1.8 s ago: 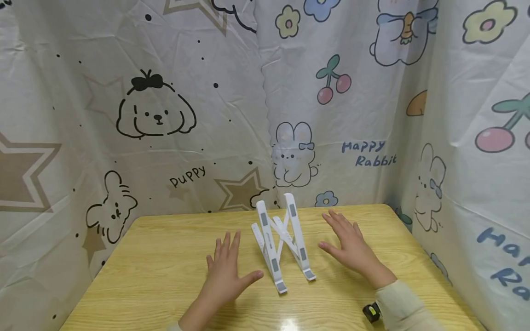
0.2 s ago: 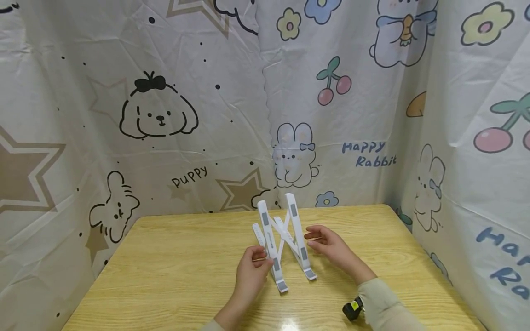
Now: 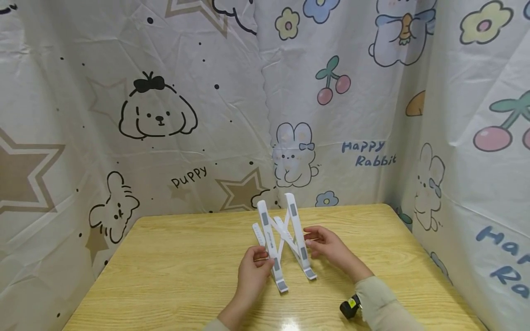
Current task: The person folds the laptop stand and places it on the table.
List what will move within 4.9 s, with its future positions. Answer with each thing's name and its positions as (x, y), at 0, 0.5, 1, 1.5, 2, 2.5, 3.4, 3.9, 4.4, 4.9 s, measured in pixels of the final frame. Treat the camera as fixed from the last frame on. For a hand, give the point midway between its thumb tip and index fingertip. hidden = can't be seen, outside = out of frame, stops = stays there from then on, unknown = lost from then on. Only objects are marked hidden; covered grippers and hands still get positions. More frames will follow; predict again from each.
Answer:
left hand: (270, 252) (270, 252) (270, 250) (270, 250) (263, 248) (259, 247) (260, 249) (263, 248) (268, 248) (270, 248)
right hand: (304, 233) (300, 237) (299, 239) (296, 242) (292, 246) (287, 247) stops

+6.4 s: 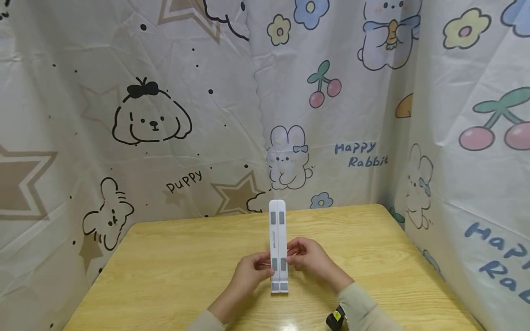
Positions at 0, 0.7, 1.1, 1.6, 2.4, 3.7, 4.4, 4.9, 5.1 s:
white folding laptop stand: (278, 246) (278, 247) (279, 247) (279, 246) (289, 245) (296, 246) (295, 244) stops
left hand: (274, 260) (275, 275) (274, 274) (273, 274) (273, 266) (274, 266) (271, 267) (265, 255) (262, 252)
right hand: (285, 251) (294, 218) (288, 203) (280, 203) (296, 205) (306, 210) stops

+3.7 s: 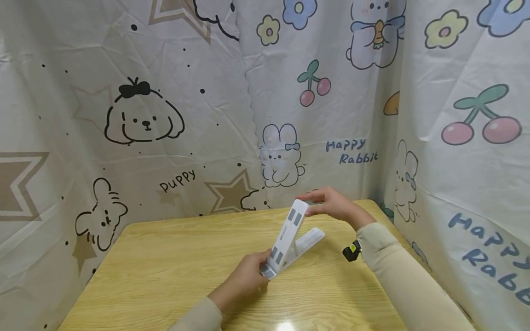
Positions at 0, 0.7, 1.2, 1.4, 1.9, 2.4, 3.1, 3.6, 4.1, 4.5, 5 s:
left hand: (268, 262) (264, 262) (258, 252) (256, 249) (259, 244) (277, 222) (294, 210) (298, 212) (296, 211) (292, 213) (290, 214)
right hand: (298, 206) (299, 205) (301, 207) (300, 207) (301, 207) (315, 221) (322, 240) (322, 243) (323, 253) (319, 262) (318, 257)

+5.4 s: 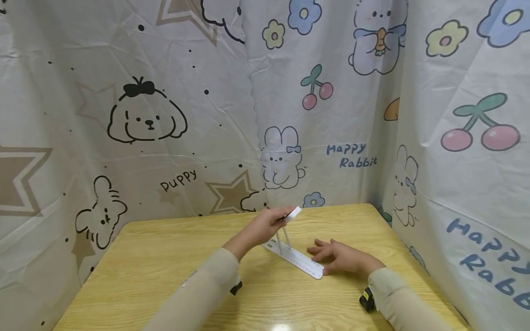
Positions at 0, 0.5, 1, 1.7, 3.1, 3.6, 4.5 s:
white folding laptop stand: (283, 241) (281, 243) (280, 243) (275, 249) (265, 254) stops
left hand: (290, 214) (288, 216) (287, 216) (276, 220) (264, 224) (260, 223) (257, 252)
right hand: (314, 263) (310, 263) (304, 261) (291, 270) (272, 270) (273, 251) (270, 251)

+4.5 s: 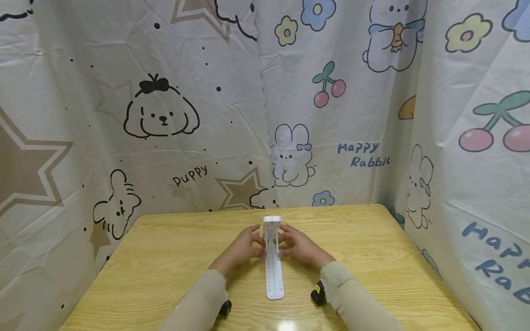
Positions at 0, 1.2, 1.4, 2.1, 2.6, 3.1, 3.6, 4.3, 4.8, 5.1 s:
left hand: (265, 249) (267, 248) (267, 244) (266, 237) stops
right hand: (277, 248) (278, 247) (277, 244) (276, 240) (275, 237) (276, 232) (272, 228) (274, 231) stops

